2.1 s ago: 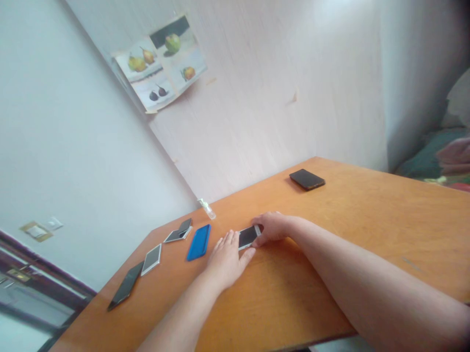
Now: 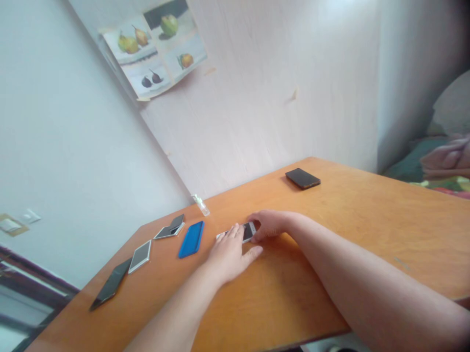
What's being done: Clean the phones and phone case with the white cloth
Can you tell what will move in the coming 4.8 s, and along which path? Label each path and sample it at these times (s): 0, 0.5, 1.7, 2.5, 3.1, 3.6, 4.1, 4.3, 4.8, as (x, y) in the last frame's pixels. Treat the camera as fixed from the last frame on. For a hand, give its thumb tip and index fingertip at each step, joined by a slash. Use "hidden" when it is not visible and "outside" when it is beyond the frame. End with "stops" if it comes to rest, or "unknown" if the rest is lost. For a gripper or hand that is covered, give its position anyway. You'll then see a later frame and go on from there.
small white cloth: hidden hidden (235, 238) (244, 237) (234, 236) (226, 234) hidden hidden hidden
left hand: (261, 249)/(246, 228) (265, 241)/(251, 222) (253, 268)/(240, 238) (263, 263)/(245, 236) (257, 253)/(236, 235) (250, 248)/(233, 233) (245, 244)/(227, 231) (251, 239)/(237, 226) (233, 244)/(229, 231)

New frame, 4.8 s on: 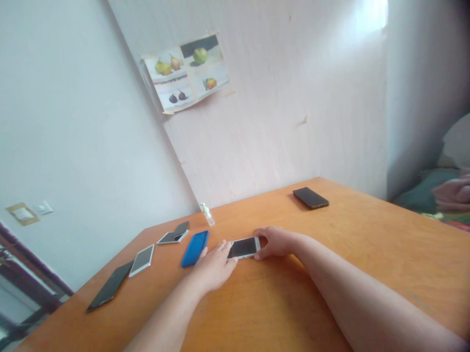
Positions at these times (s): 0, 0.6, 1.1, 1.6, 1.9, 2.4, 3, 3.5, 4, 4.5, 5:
small white cloth: hidden hidden hidden hidden hidden hidden hidden (229, 251) (251, 249) (228, 254) (246, 251)
left hand: (239, 257)/(234, 243) (251, 251)/(253, 237) (247, 253)/(246, 239) (234, 257)/(234, 245) (243, 257)/(239, 243) (247, 256)/(246, 242) (267, 256)/(264, 240) (237, 272)/(235, 252) (263, 275)/(259, 248) (237, 280)/(234, 254) (255, 273)/(251, 250)

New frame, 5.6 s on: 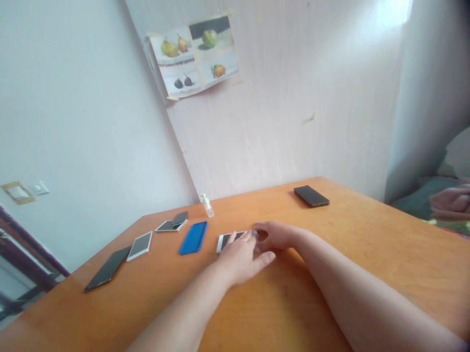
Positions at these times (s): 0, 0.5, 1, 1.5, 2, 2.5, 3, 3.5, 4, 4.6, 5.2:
small white cloth: (253, 235) (246, 235) (239, 235) (244, 239) (249, 244) hidden hidden hidden hidden (235, 237) (234, 236)
left hand: (270, 255)/(261, 235) (244, 250)/(231, 235) (255, 254)/(244, 236) (263, 246)/(251, 231) (262, 269)/(255, 243) (261, 256)/(251, 234) (266, 254)/(255, 231) (270, 254)/(258, 230) (266, 261)/(256, 235) (251, 261)/(242, 236) (243, 263)/(236, 237)

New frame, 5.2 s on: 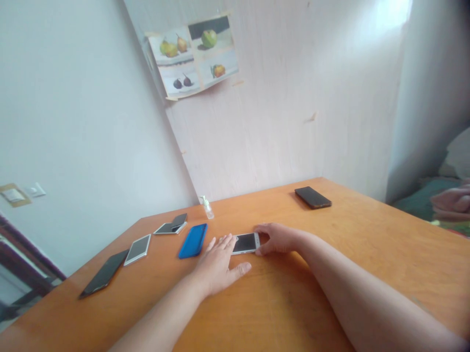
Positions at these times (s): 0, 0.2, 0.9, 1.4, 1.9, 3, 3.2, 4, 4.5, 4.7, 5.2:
small white cloth: (234, 239) (229, 240) (228, 249) (224, 248) (235, 244) (243, 241) (247, 246) (250, 245) (251, 237) (254, 238) (249, 247)
left hand: (245, 267)/(237, 240) (241, 265)/(234, 239) (233, 283)/(232, 248) (233, 283)/(231, 247) (241, 281)/(238, 245) (253, 276)/(247, 243) (257, 282)/(252, 245) (260, 279)/(257, 243) (262, 268)/(256, 237) (265, 270)/(261, 237) (249, 258)/(256, 246)

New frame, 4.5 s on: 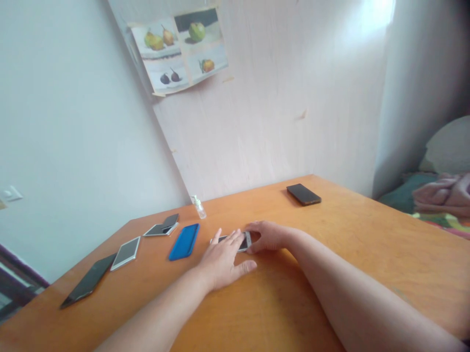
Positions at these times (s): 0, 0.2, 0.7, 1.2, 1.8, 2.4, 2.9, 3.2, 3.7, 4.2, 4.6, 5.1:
small white cloth: (242, 236) (245, 237) (240, 246) (223, 240) (223, 248) (221, 244) (218, 243) (218, 237) (218, 240) (232, 228) (242, 220) (248, 235)
white phone with black screen: (228, 239) (228, 239) (228, 239) (228, 239) (228, 239) (228, 239) (228, 239) (228, 239) (228, 239) (228, 239) (228, 246) (236, 247)
left hand: (253, 267)/(247, 236) (256, 269)/(252, 236) (240, 257)/(247, 245) (220, 237)/(223, 231) (221, 238)/(226, 239) (216, 236)/(218, 237) (214, 235)/(221, 244) (218, 241)/(224, 241) (221, 241)/(221, 240) (214, 236)/(216, 237) (221, 252)/(217, 237) (229, 267)/(225, 245)
right hand: (250, 254)/(245, 239) (250, 254)/(245, 239) (251, 254)/(246, 240) (249, 238)/(247, 223) (223, 237)/(230, 241) (230, 234)/(230, 240) (226, 234)/(228, 242) (225, 234)/(227, 242) (222, 241)/(216, 239) (221, 245)/(212, 236) (239, 222)/(242, 220) (249, 234)/(249, 237)

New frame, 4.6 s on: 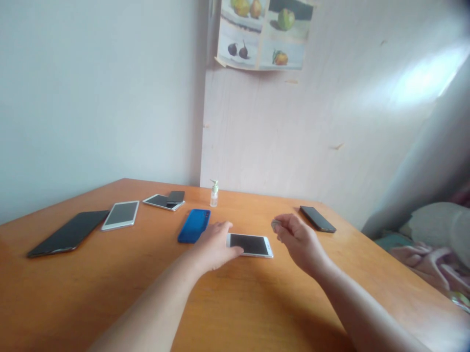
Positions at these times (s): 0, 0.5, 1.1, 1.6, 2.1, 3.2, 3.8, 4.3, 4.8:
small white cloth: (276, 225) (268, 240) hidden hidden hidden hidden hidden hidden hidden
left hand: (242, 249)/(236, 232) (246, 268)/(241, 242) (246, 269)/(238, 250) stops
right hand: (275, 226)/(274, 225) (271, 239)/(268, 242) (270, 242)/(269, 246) (270, 237)/(269, 242) (267, 235)/(266, 240) (275, 241)/(275, 246) (267, 244)/(267, 250) (262, 245)/(261, 250) (262, 245)/(258, 248)

